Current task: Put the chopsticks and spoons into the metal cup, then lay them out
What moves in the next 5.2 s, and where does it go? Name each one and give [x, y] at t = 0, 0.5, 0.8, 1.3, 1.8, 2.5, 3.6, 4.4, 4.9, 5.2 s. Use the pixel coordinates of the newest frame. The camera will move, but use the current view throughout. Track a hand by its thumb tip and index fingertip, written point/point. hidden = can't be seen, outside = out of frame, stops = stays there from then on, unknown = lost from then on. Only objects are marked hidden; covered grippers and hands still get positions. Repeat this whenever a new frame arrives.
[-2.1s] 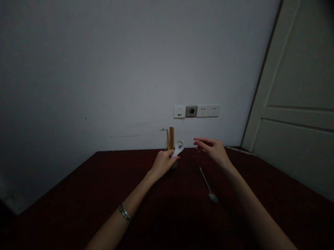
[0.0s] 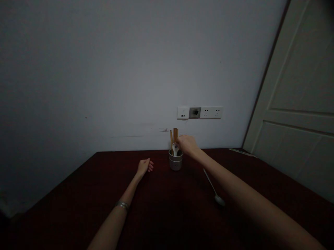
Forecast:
right hand: [177, 143]/[179, 144] [175, 149]/[176, 147] [175, 150]/[175, 147] [176, 151]/[175, 148] [176, 152]/[175, 147] [177, 150]/[176, 148] [177, 147]/[177, 145] unknown

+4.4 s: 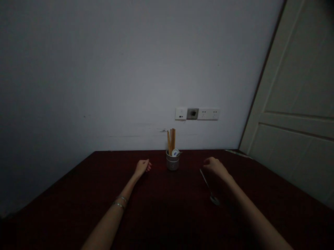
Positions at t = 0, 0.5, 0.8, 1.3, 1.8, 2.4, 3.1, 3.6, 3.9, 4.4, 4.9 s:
long metal spoon: [209, 189] [209, 189] [209, 189] [209, 188] [209, 188] [209, 189] [206, 178] [197, 179] [193, 180] [184, 173] [178, 162]
left hand: [149, 159]/[151, 166] [149, 160]/[151, 166] [149, 160]/[151, 165] [149, 160]/[151, 166] [149, 160]/[151, 166] [149, 160]/[151, 166] [151, 143]/[154, 148] [181, 156]/[181, 160] [183, 155]/[182, 161] [177, 150]/[174, 157] [168, 143]/[167, 148]

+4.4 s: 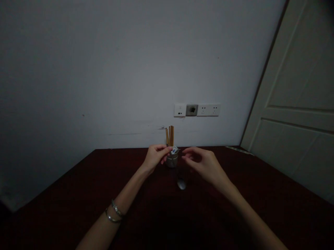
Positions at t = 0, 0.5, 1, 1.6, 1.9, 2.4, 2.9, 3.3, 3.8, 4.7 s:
long metal spoon: [176, 172] [171, 159] [175, 157] [192, 146] [188, 148] [180, 150] [173, 137] [171, 136] [169, 140] [168, 146]
left hand: [173, 147]/[170, 154] [164, 141]/[163, 145] [165, 142]/[166, 147] [175, 153]/[173, 159] [183, 165]/[181, 172] [179, 169]/[175, 176] [157, 149]/[158, 156] [149, 154]/[150, 161] [148, 158]/[150, 164] [149, 159]/[150, 165]
right hand: [183, 159]/[181, 155] [159, 174]/[157, 171] [175, 161]/[174, 159] [191, 147]/[189, 146] [188, 148]/[186, 145] [180, 152]/[178, 150] [172, 134]/[173, 134] [170, 133]/[169, 133] [168, 141]/[167, 143] [169, 148]/[167, 150]

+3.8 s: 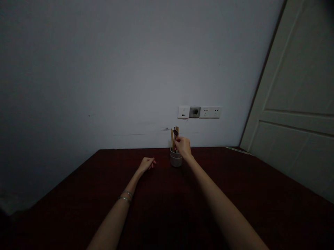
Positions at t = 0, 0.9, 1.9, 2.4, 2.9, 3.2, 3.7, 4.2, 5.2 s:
right hand: [175, 141]/[174, 143] [175, 148]/[174, 149] [176, 149]/[176, 151] [177, 150]/[176, 151] [176, 150]/[175, 151] [177, 144]/[175, 146] [196, 147]/[195, 148] [193, 166]/[190, 162] [193, 167]/[190, 163]

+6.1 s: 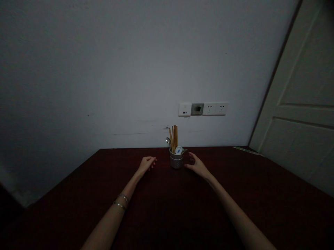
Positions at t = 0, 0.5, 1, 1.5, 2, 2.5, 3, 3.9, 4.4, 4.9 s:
white ceramic spoon: [179, 151] [179, 151] [179, 151] [171, 151] [139, 155] [116, 163] stops
long metal spoon: [169, 144] [169, 144] [169, 144] [160, 144] [125, 149] [97, 158] [93, 161] [93, 161] [93, 162] [95, 160]
metal cup: [176, 160] [177, 159] [177, 160] [168, 161] [135, 165] [112, 174] [110, 176] [112, 174] stops
pair of wooden chopsticks: [171, 140] [171, 140] [171, 140] [162, 140] [130, 144] [106, 152] [104, 155] [106, 155] stops
left hand: [156, 158]/[157, 161] [178, 158]/[172, 146] [179, 160]/[176, 149] [171, 161]/[168, 149] [138, 165]/[137, 153] [114, 175]/[114, 161] [112, 176]/[112, 164] [111, 178]/[113, 163] [105, 187]/[114, 167] [92, 169]/[91, 167]
right hand: [186, 165]/[188, 152] [177, 162]/[179, 150] [176, 163]/[178, 154] [168, 165]/[169, 154] [135, 170]/[138, 157] [112, 179]/[117, 164] [110, 181]/[115, 166] [112, 186]/[117, 170] stops

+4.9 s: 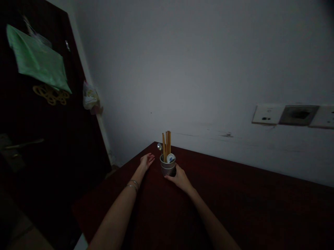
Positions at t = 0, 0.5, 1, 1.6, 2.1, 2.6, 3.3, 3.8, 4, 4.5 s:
pair of wooden chopsticks: [164, 147] [164, 147] [164, 148] [164, 148] [164, 147] [163, 139] [142, 136] [156, 147] [165, 149] [179, 149]
left hand: [151, 155]/[151, 154] [150, 155]/[150, 153] [150, 156]/[150, 153] [162, 134]/[161, 134] [165, 139]/[162, 143] [164, 126]/[164, 128] [136, 118]/[139, 118] [157, 123]/[159, 124] [165, 124]/[168, 125] [178, 128]/[181, 126]

